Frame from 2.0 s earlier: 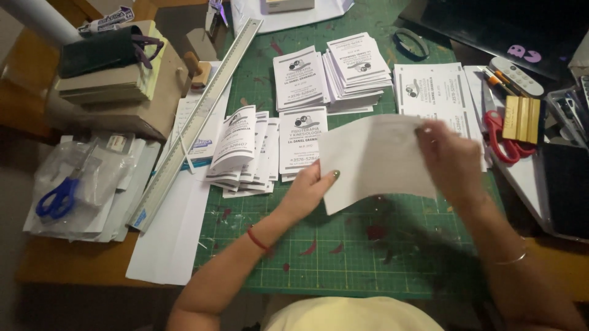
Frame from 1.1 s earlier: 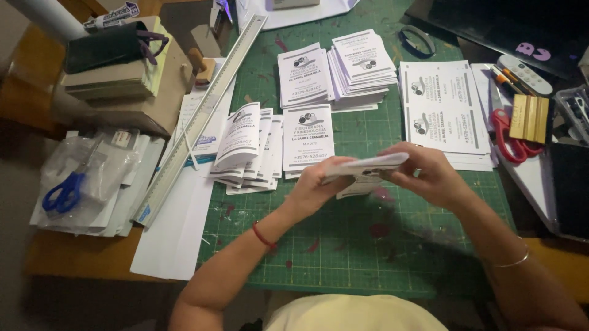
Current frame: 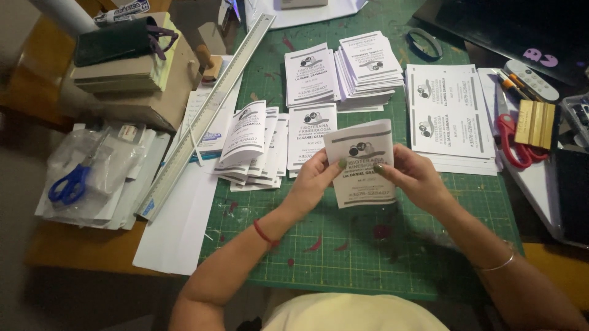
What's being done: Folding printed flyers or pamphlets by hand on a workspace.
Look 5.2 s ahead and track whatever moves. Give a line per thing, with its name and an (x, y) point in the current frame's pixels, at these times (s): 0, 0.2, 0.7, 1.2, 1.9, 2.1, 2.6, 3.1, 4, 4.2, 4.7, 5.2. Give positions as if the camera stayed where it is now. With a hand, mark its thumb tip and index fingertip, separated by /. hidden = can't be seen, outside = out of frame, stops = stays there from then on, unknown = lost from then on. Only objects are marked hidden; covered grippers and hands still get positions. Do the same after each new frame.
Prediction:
white printed flyer: (362, 164) (362, 163) (364, 164) (360, 167) (346, 154) (359, 172) (365, 181) (358, 175) (330, 148) (333, 141) (319, 137) (322, 141)
left hand: (342, 160)/(349, 156) (344, 160)/(350, 156) (346, 162)/(350, 158) (341, 157)/(345, 154) (328, 145)/(332, 141) (344, 162)/(347, 159) (351, 166)/(352, 169) (343, 160)/(347, 157) (316, 137)/(316, 125) (305, 133)/(287, 108) (340, 174)/(351, 156) (339, 179)/(344, 148)
right hand: (379, 171)/(374, 160) (379, 170)/(376, 159) (379, 170)/(374, 157) (386, 165)/(381, 164) (380, 181)/(377, 189) (384, 166)/(379, 165) (396, 156)/(386, 170) (388, 163)/(381, 179) (366, 185)/(364, 193) (367, 177)/(364, 185) (370, 180)/(358, 169) (375, 180)/(361, 168)

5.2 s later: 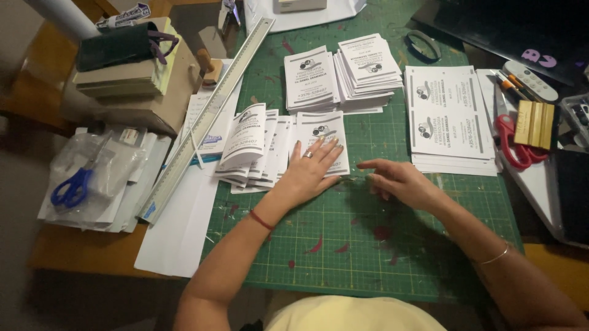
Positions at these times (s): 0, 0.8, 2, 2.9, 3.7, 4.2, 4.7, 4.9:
white printed flyer: (321, 141) (314, 138) (308, 137) stops
white printed flyer: (447, 111) (447, 111) (447, 111) (447, 111) (442, 107) (412, 121) (376, 155) (369, 152)
left hand: (339, 179)/(343, 148) (326, 175)/(337, 146) (337, 180)/(346, 150) (336, 177)/(346, 151) (336, 176)/(346, 151) (349, 176)/(336, 127) (347, 170)/(353, 169) (345, 167)/(357, 164)
right hand: (374, 179)/(360, 167) (363, 179)/(357, 152) (408, 174)/(394, 171) (430, 138)/(431, 145) (440, 139)/(444, 115) (446, 130)/(452, 118) (426, 141)/(418, 139) (405, 152)/(391, 146)

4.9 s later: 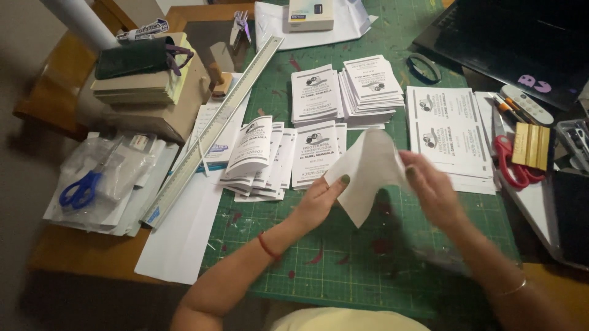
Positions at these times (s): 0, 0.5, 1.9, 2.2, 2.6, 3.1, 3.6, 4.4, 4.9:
white printed flyer: (373, 167) (361, 182) (372, 180) (372, 181) (372, 183) (366, 181) (367, 191) (354, 179) (352, 175)
left hand: (349, 181)/(361, 179) (356, 193)/(360, 194) (351, 185)/(355, 180) (351, 183)/(355, 182) (352, 184)/(354, 186) (349, 180)/(349, 192) (349, 185)/(344, 198) (333, 169)/(333, 184) (331, 165)/(333, 178)
right hand: (408, 169)/(394, 163) (379, 190)/(386, 156) (383, 188)/(385, 170) (383, 190)/(385, 172) (382, 190)/(388, 174) (387, 181)/(384, 175) (398, 176)/(392, 177) (385, 186)/(380, 191) (378, 190)/(375, 199)

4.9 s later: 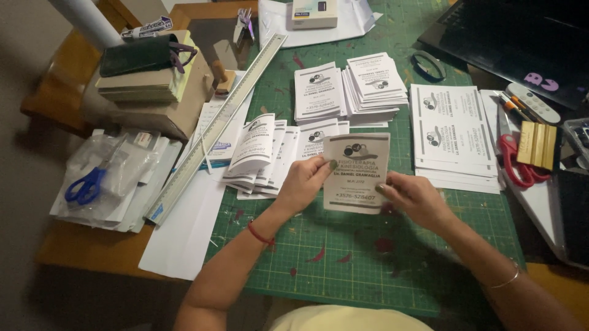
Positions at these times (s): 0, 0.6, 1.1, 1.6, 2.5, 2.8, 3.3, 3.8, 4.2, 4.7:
white printed flyer: (355, 173) (345, 157) (365, 193) (367, 202) (340, 160) (320, 149) stops
left hand: (334, 163)/(337, 177) (324, 156)/(327, 170) (349, 184)/(347, 195) (348, 186)/(346, 199) (383, 236)/(400, 228) (374, 224)/(389, 217) (375, 219)/(387, 214) (371, 216)/(382, 214) stops
right hand: (381, 189)/(378, 198) (380, 193)/(379, 201) (396, 179)/(385, 180) (407, 166)/(406, 180) (365, 166)/(368, 182) (345, 149)/(350, 160) (361, 143)/(368, 154) (453, 134)/(453, 128) (431, 210)/(407, 199) (419, 300)/(440, 310)

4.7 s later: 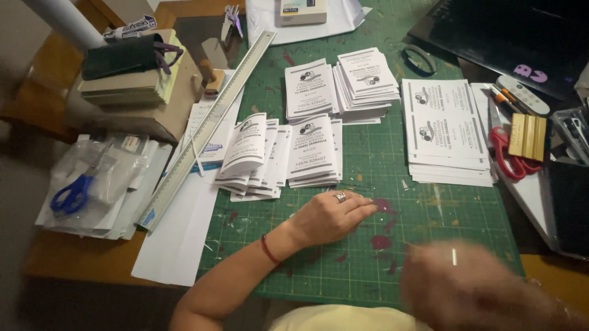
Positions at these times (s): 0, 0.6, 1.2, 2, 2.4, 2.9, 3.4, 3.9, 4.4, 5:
white printed flyer: (443, 122) (443, 122) (430, 130) (392, 173) (364, 180) (352, 184) (357, 183) (364, 176) stops
left hand: (363, 212)/(375, 210) (358, 208)/(370, 207) (363, 207)/(371, 201) (346, 177)/(348, 163) (342, 171)/(345, 163) (353, 195)/(361, 180) (346, 182)/(347, 174) (340, 172)/(344, 168) (339, 170)/(343, 168) (341, 175)/(345, 175)
right hand: (413, 299)/(434, 308) (420, 158)/(431, 121) (449, 126)/(455, 131) (445, 130)/(440, 129) (386, 181)/(389, 174) (363, 202)/(356, 176) (373, 192)/(370, 177) (381, 183)/(377, 175) (380, 182)/(377, 180) (383, 182)/(377, 173)

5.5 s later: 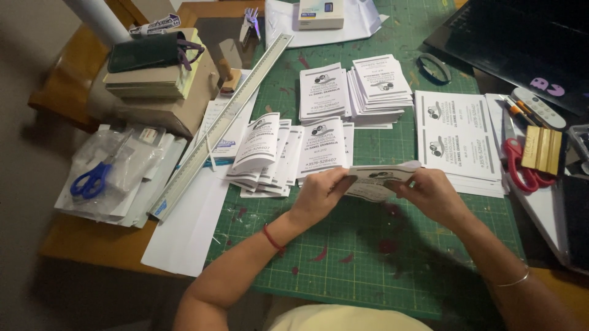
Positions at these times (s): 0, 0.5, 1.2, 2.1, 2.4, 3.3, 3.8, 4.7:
white printed flyer: (378, 181) (378, 179) (374, 195) (370, 190) (362, 180) (346, 159) (341, 154) (348, 151)
left hand: (352, 177)/(356, 179) (353, 174)/(354, 182) (354, 181)/(355, 188) (345, 173)/(348, 180) (338, 166)/(344, 172) (321, 149)/(327, 153) (317, 145)/(322, 152) (362, 201)/(371, 169)
right hand: (396, 187)/(388, 177) (396, 185)/(390, 179) (402, 175)/(397, 178) (396, 181)/(395, 189) (386, 187)/(386, 199) (381, 196)/(377, 204) (376, 199)/(369, 204) (382, 189)/(376, 194)

